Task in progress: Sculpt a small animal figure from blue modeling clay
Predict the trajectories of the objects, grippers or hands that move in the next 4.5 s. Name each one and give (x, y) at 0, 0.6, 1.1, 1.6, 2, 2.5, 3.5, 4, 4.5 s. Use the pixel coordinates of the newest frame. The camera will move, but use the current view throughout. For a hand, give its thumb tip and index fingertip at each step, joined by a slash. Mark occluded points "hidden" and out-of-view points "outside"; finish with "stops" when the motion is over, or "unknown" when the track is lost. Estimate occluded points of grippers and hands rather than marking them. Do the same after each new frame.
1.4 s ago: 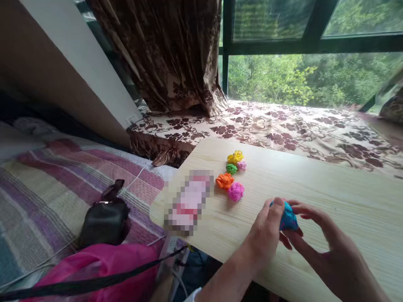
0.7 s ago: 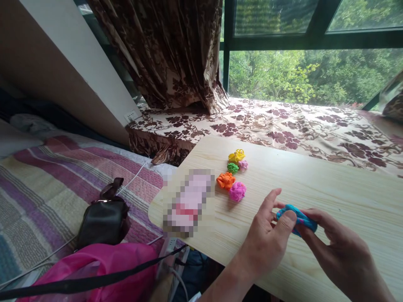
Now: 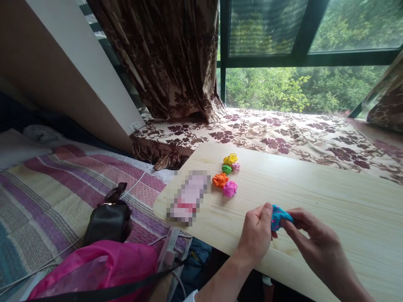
blue modeling clay lump: (280, 218) (303, 242) (362, 272) (331, 259) (329, 257) (378, 256) (363, 258) (335, 238) (353, 252)
left hand: (273, 206)/(285, 220) (316, 236)/(307, 226) (325, 223)/(385, 258) (326, 225)/(352, 246) (329, 213)/(322, 240) (363, 227)/(398, 247) (361, 251)/(355, 254) (335, 236)/(322, 223) (346, 243)/(352, 261)
right hand: (283, 223)/(282, 219) (345, 264)/(333, 243) (352, 269)/(336, 242) (359, 238)/(329, 246) (392, 247)/(346, 222) (380, 238)/(360, 239) (369, 267)/(355, 254) (356, 262)/(348, 245) (363, 273)/(363, 253)

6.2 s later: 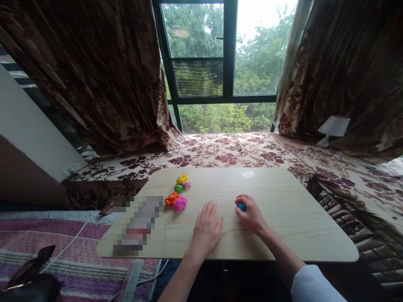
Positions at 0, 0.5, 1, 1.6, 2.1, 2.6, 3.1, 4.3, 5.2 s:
blue modeling clay lump: (241, 206) (235, 204) (238, 211) (242, 221) (243, 218) (244, 215) (236, 205) (246, 216) hidden
right hand: (238, 207)/(235, 203) (230, 202)/(228, 196) (233, 202)/(229, 194) (242, 211)/(238, 201) (239, 215)/(235, 203) (244, 207)/(239, 204) (232, 203)/(227, 200) (246, 207)/(242, 197) (226, 203)/(224, 193)

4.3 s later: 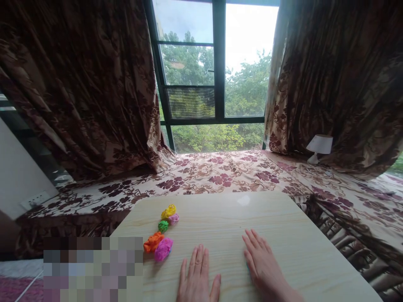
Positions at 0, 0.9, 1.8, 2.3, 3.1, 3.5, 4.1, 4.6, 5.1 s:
blue modeling clay lump: (248, 265) hidden hidden (244, 273) (245, 293) (237, 268) (237, 268) (236, 274) (235, 280)
right hand: (247, 252)/(242, 236) (223, 247)/(220, 232) (244, 280)/(233, 259) (237, 267)/(234, 245) (245, 300)/(231, 276) (232, 242)/(230, 234) (231, 240)/(229, 229) (224, 240)/(224, 231) (227, 283)/(218, 268)

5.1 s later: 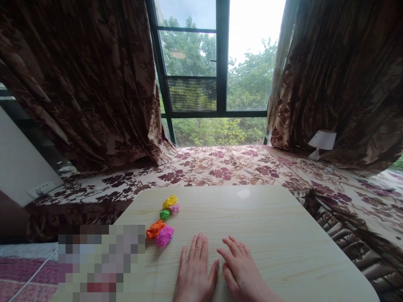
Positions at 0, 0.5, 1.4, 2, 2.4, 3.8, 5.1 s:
blue modeling clay lump: (232, 266) (230, 272) (242, 266) (249, 263) hidden (255, 265) (228, 284)
left hand: (213, 261)/(208, 239) (214, 262)/(208, 238) (213, 262)/(208, 238) (214, 262)/(208, 238) (214, 261)/(208, 238) (222, 260)/(217, 239) (221, 264)/(238, 285)
right hand: (225, 268)/(216, 254) (229, 253)/(230, 261) (240, 237)/(234, 226) (247, 249)/(240, 233) (230, 230)/(231, 218) (260, 263)/(254, 250) outside/(231, 271)

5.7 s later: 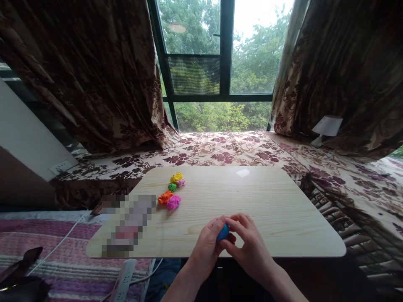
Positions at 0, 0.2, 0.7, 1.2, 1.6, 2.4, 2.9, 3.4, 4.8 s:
blue modeling clay lump: (223, 232) (215, 228) (211, 222) (204, 227) (203, 222) (202, 203) (196, 208) (199, 206) (196, 212)
left hand: (223, 219)/(230, 220) (218, 214)/(219, 216) (213, 213)/(217, 212) (205, 207)/(210, 219) (209, 212)/(210, 211) (205, 199)/(203, 194) (206, 202)/(204, 205) (203, 207)/(202, 197) (202, 206)/(204, 207)
right hand: (227, 241)/(222, 222) (234, 235)/(229, 218) (238, 233)/(231, 223) (237, 234)/(228, 228) (238, 226)/(231, 222) (245, 215)/(239, 213) (243, 215)/(238, 214) (239, 215)/(235, 215) (240, 219)/(238, 217)

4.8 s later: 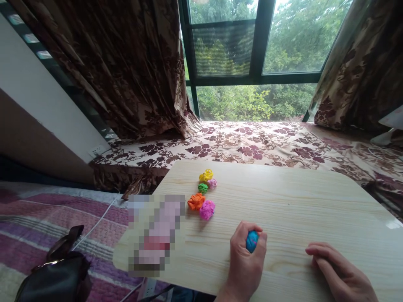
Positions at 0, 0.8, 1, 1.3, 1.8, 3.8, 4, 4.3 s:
blue modeling clay lump: (253, 241) (247, 238) (249, 241) (249, 243) (257, 247) hidden (315, 241) hidden
left hand: (263, 235)/(263, 235) (257, 233)/(258, 229) (260, 234)/(261, 242) (258, 234)/(259, 248) (258, 232)/(266, 245) unknown

